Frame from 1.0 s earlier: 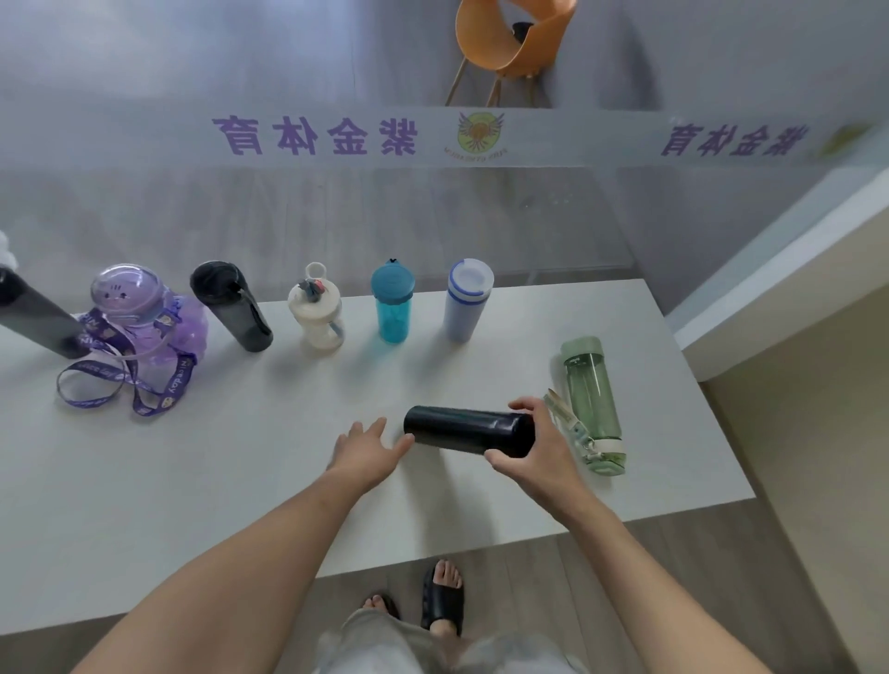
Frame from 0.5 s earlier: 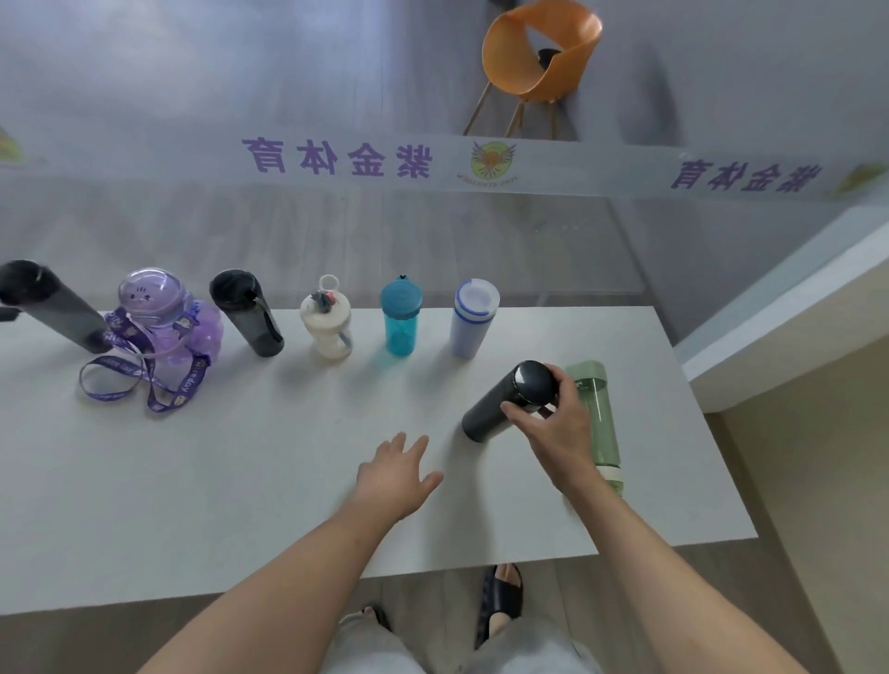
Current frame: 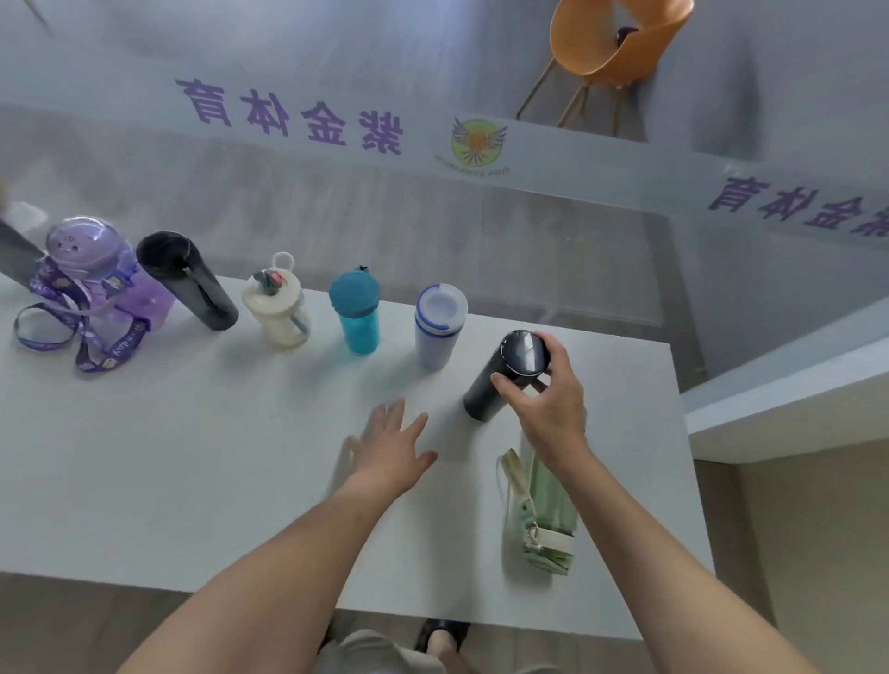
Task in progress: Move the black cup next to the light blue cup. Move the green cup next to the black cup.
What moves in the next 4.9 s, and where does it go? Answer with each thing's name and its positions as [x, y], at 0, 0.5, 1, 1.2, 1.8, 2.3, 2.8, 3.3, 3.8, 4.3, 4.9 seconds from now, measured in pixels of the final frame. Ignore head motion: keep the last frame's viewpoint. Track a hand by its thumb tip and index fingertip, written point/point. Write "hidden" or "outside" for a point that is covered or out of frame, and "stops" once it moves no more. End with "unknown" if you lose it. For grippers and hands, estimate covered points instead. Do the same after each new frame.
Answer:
black thermos cup: [503, 375] [520, 347] [522, 331] [522, 325] [524, 331] stops
green translucent cup with strap: [551, 500] [551, 500] [551, 500] [551, 500] [551, 500] [551, 500] [551, 500] [551, 500] [555, 477] [559, 469] [638, 404]
left hand: [434, 450]/[423, 410] [445, 462]/[434, 400] [438, 465]/[433, 400] [438, 465]/[433, 399] [437, 464]/[433, 400] [437, 465]/[432, 400] [437, 464]/[432, 400] [462, 488]/[467, 428] [457, 489]/[466, 430] [451, 490]/[466, 431] [486, 490]/[488, 421]
right hand: [495, 378]/[526, 336] [504, 355]/[540, 316] [506, 352]/[535, 320] [506, 345]/[536, 312] [509, 352]/[537, 320] [507, 351]/[536, 318] [510, 358]/[537, 319] [585, 477]/[533, 456] [572, 492]/[539, 462] [567, 490]/[551, 444] [602, 423]/[629, 393]

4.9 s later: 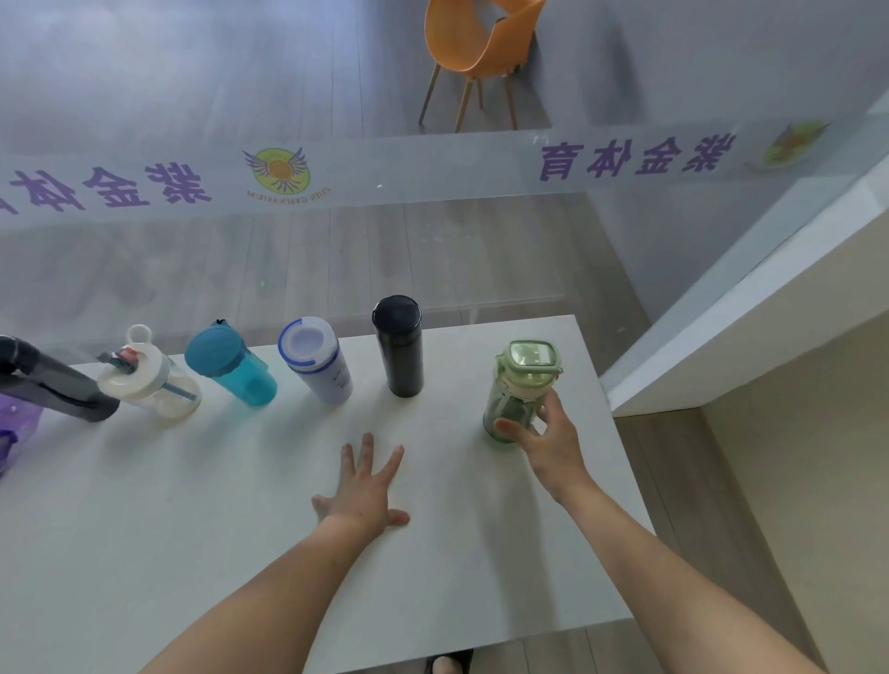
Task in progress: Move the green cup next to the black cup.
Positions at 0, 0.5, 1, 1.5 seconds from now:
green translucent cup with strap: [520, 392] [522, 402] [507, 369] [491, 335]
right hand: [493, 420]/[520, 381] [480, 435]/[526, 407] [475, 402]/[507, 384] [464, 373]/[493, 351]

